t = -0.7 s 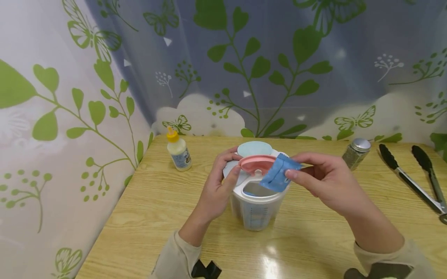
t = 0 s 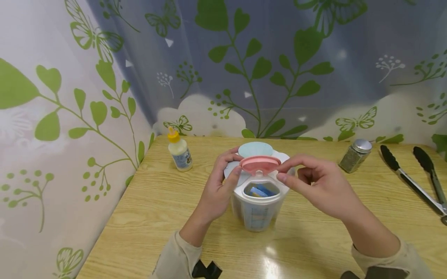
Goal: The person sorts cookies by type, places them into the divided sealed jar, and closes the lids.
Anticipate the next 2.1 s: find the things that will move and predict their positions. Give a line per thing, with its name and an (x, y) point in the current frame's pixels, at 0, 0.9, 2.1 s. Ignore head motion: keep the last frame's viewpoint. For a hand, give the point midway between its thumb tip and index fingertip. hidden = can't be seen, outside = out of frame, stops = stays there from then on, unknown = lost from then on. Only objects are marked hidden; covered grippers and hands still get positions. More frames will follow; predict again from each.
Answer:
pink jar lid flap: (260, 164) (260, 187) (260, 187)
right hand: (277, 173) (276, 162) (271, 169)

